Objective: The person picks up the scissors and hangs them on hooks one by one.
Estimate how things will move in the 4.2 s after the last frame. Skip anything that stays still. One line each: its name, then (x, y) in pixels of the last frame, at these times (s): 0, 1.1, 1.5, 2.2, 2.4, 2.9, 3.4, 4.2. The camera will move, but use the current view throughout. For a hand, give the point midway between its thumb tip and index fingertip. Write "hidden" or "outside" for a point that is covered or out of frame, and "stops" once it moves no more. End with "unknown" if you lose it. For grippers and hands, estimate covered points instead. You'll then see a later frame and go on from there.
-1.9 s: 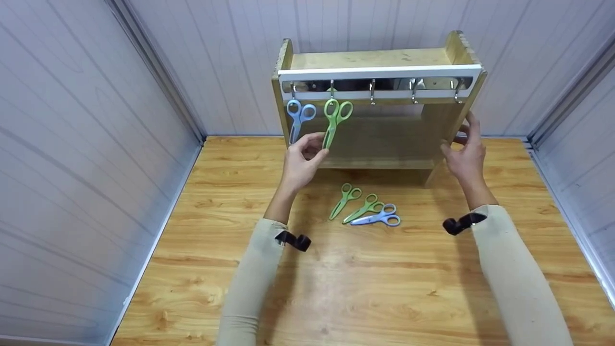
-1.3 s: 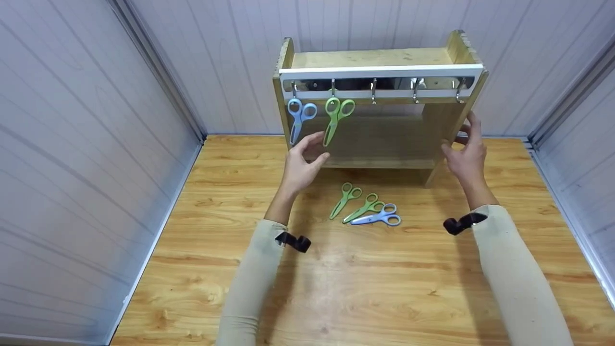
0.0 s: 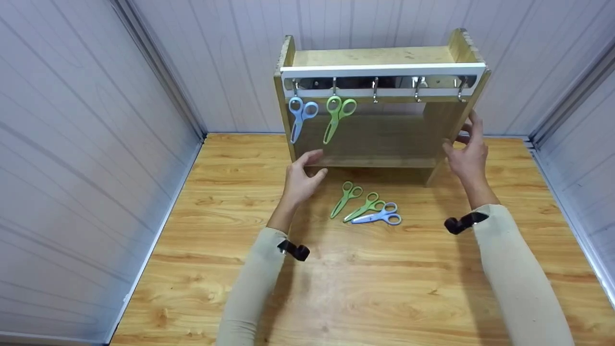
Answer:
left hand: (321, 159) (334, 182) (335, 186) (336, 195) (336, 198) (337, 201) stops

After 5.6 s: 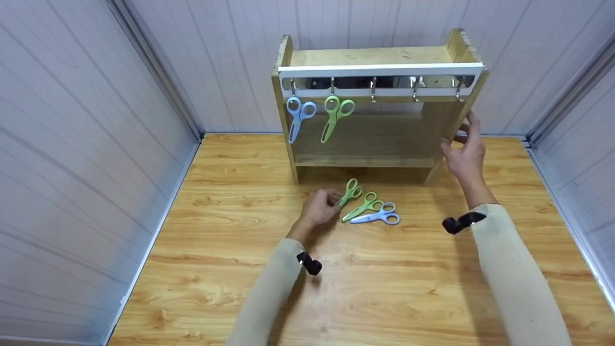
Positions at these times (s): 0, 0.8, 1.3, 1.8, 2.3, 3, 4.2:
green scissors: (349, 193) (351, 186) (352, 183) (358, 177) (360, 172) (361, 163) (367, 145)
left hand: (339, 201) (339, 194) (339, 191) (344, 185) (347, 181) (348, 173) (354, 156)

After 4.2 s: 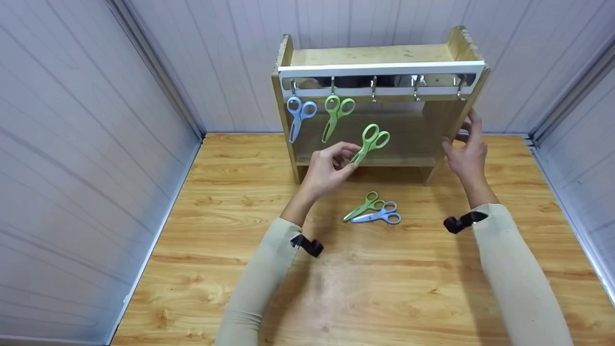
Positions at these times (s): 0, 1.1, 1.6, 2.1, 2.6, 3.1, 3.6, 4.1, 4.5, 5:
green scissors: (368, 144) (370, 125) (373, 118) stops
left hand: (355, 156) (357, 138) (361, 132) (361, 131) (361, 132) (360, 137) (357, 140) (354, 146) (350, 153) (350, 165)

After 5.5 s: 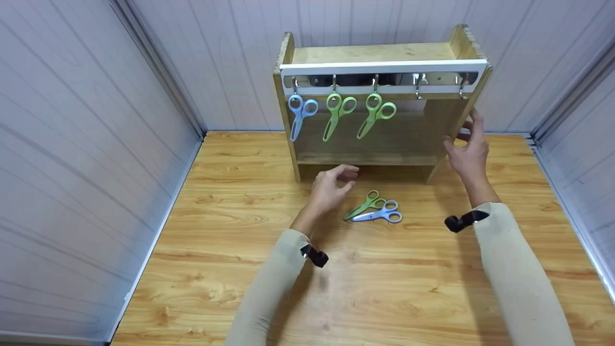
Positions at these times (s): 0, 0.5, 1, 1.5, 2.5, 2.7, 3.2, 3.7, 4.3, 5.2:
left hand: (353, 175) (353, 185) (354, 197) (354, 204) stops

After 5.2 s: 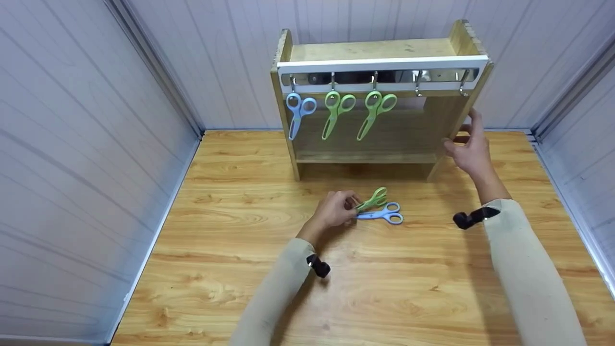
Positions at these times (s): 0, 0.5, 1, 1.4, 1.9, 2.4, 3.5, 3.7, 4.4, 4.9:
green scissors: (372, 201) (373, 193) (376, 184) (380, 175) (384, 163) (388, 153) (402, 129) (404, 124) (409, 112) (408, 111)
left hand: (355, 206) (355, 200) (357, 191) (360, 183) (366, 172) (369, 161) (381, 140) (383, 136) (389, 126) (389, 127)

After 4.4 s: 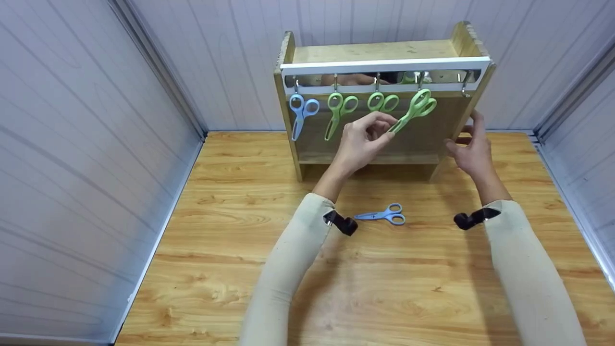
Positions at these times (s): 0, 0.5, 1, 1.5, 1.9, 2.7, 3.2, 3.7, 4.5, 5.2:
left hand: (391, 127) (392, 127) (392, 130) (390, 133) (389, 136) (394, 134) (387, 152) (381, 176) (373, 204) (371, 214)

